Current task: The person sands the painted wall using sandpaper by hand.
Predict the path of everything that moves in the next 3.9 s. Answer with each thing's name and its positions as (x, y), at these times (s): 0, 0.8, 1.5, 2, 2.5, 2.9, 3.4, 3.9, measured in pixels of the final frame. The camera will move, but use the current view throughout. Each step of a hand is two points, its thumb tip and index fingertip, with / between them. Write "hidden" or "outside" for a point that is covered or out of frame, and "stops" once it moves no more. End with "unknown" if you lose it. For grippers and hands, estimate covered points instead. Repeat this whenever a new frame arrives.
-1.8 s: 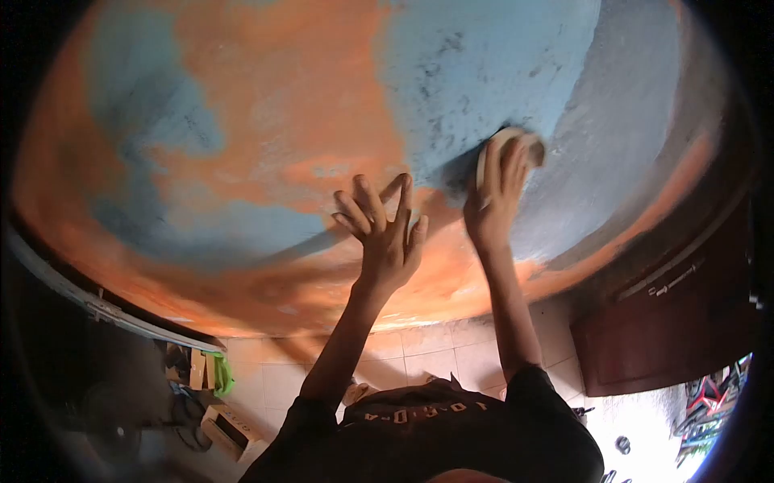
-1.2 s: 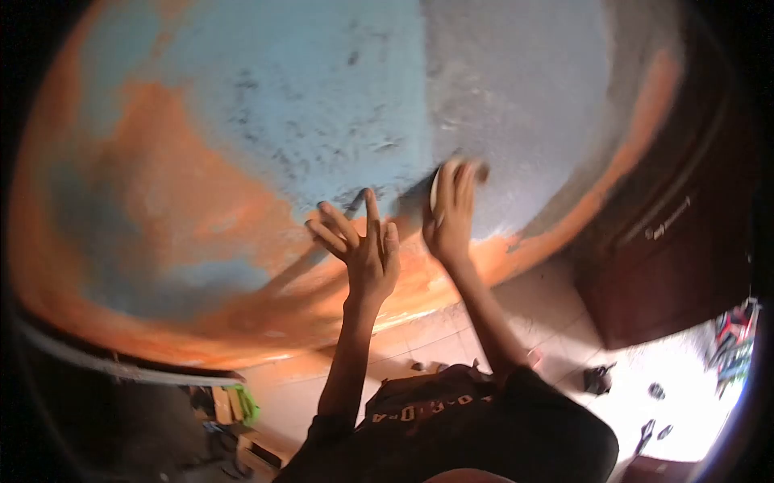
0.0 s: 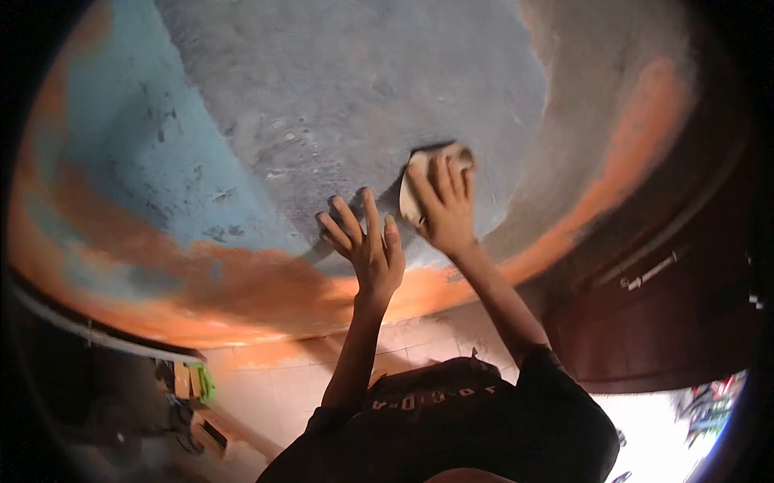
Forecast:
folded beige sandpaper: (433, 179) (235, 160) (124, 223) (129, 256) (85, 248) (70, 259) (167, 296) (218, 267)
left hand: (391, 224)/(364, 193) (264, 235)/(233, 216) (187, 271)/(168, 253) (197, 281)/(182, 265) (130, 284)/(120, 271) (108, 287)/(99, 276) (115, 283)/(102, 271) (170, 284)/(155, 252)
right hand: (410, 198)/(409, 158) (265, 183)/(218, 165) (148, 239)/(119, 235) (147, 269)/(120, 261) (101, 265)/(83, 258) (84, 275)/(70, 268) (166, 301)/(157, 281) (201, 279)/(214, 261)

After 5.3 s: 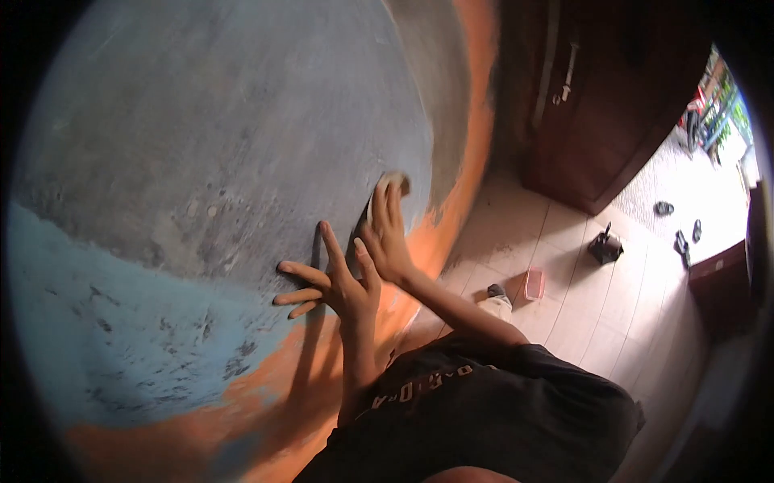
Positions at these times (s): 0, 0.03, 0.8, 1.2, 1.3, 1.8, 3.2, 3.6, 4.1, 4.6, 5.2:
folded beige sandpaper: (388, 193) (395, 171) (303, 133) (293, 145) (261, 163) (272, 194) (239, 288) (223, 376) (213, 432) (226, 437) (239, 446)
left hand: (360, 245)/(324, 228) (359, 240)/(323, 224) (382, 122)/(315, 106) (365, 122)/(271, 145) (341, 112)/(242, 163) (305, 160)/(255, 211) (274, 235)/(229, 280) (254, 332)/(216, 359) (235, 387)/(216, 402) (237, 402)/(222, 423) (243, 431)/(225, 445)
right hand: (359, 232)/(373, 191) (365, 209)/(382, 166) (352, 171)/(313, 162) (400, 175)/(370, 173) (405, 142)/(374, 135) (404, 93)/(386, 88) (400, 140)/(386, 148) (328, 259)/(296, 251) (295, 327)/(262, 319) (287, 358)/(260, 357) (217, 437)/(204, 435)

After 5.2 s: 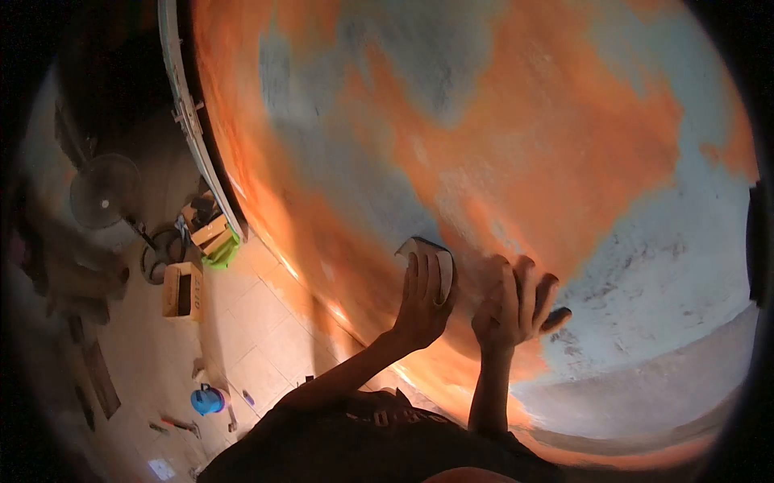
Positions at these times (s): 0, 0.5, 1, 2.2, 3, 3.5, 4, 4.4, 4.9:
folded beige sandpaper: (428, 263) (410, 256) (354, 194) (311, 147) (325, 220) (344, 241) (425, 306) (457, 327) (436, 331)
left hand: (452, 281)/(434, 246) (432, 271)/(413, 238) (381, 211)/(356, 177) (269, 154)/(296, 148) (267, 182)/(288, 171) (286, 199)/(307, 181) (343, 242)/(363, 210) (364, 263)/(382, 225) (408, 296)/(432, 265)
right hand: (505, 290)/(507, 268) (481, 285)/(477, 263) (386, 208)/(383, 188) (276, 177)/(298, 157) (308, 203)/(324, 211) (327, 214)/(348, 229) (393, 284)/(422, 286) (411, 299)/(447, 305) (415, 301)/(455, 319)

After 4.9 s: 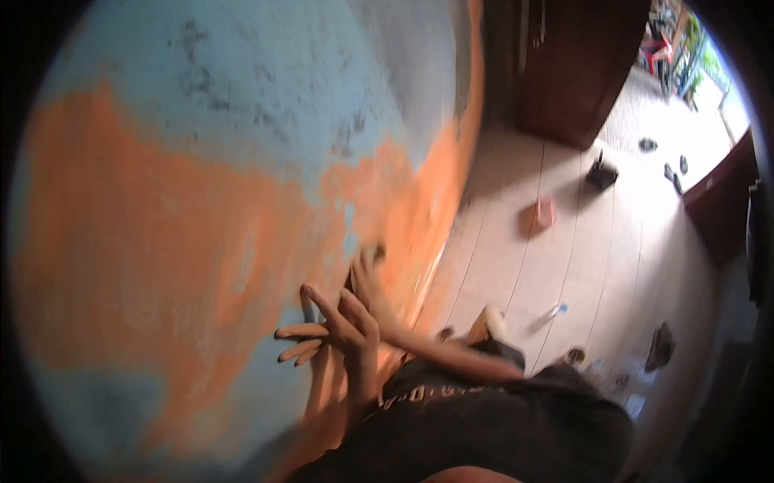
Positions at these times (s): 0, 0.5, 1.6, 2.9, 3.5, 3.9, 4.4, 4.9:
folded beige sandpaper: (368, 263) (417, 187) (445, 10) outside (243, 61) outside (230, 15) (89, 58)
left hand: (343, 299)/(308, 288) (398, 176)/(364, 157) (441, 75)/(419, 64) (298, 14)/outside (218, 148)/(154, 152) (241, 180)/(180, 191) (243, 184)/(190, 195) (213, 358)/(179, 338)
right hand: (346, 291)/(351, 251) (406, 212)/(405, 174) (441, 27)/(441, 8) outside (277, 68)/(216, 53) (249, 69)/(183, 44) (265, 17)/outside (124, 125)/(57, 117)

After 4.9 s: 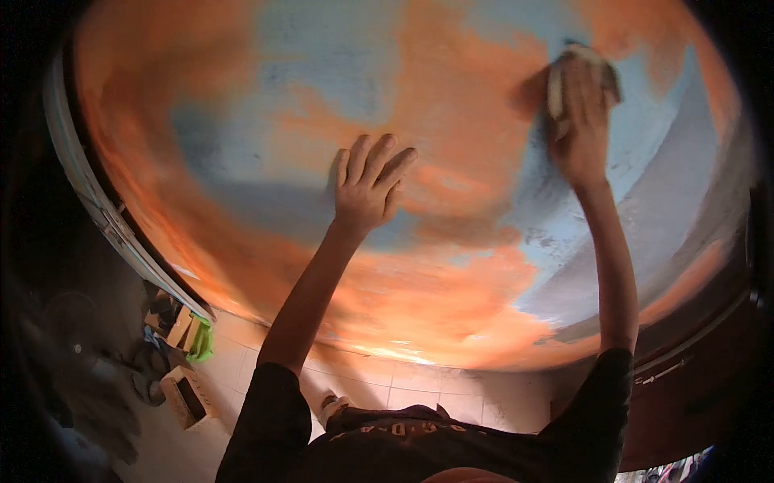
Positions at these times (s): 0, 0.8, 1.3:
folded beige sandpaper: (580, 85) (311, 71) (219, 131)
left hand: (395, 177)/(408, 151) (242, 157)/(237, 134) (218, 190)/(221, 172)
right hand: (545, 113)/(552, 68) (310, 118)/(276, 73) (222, 151)/(204, 122)

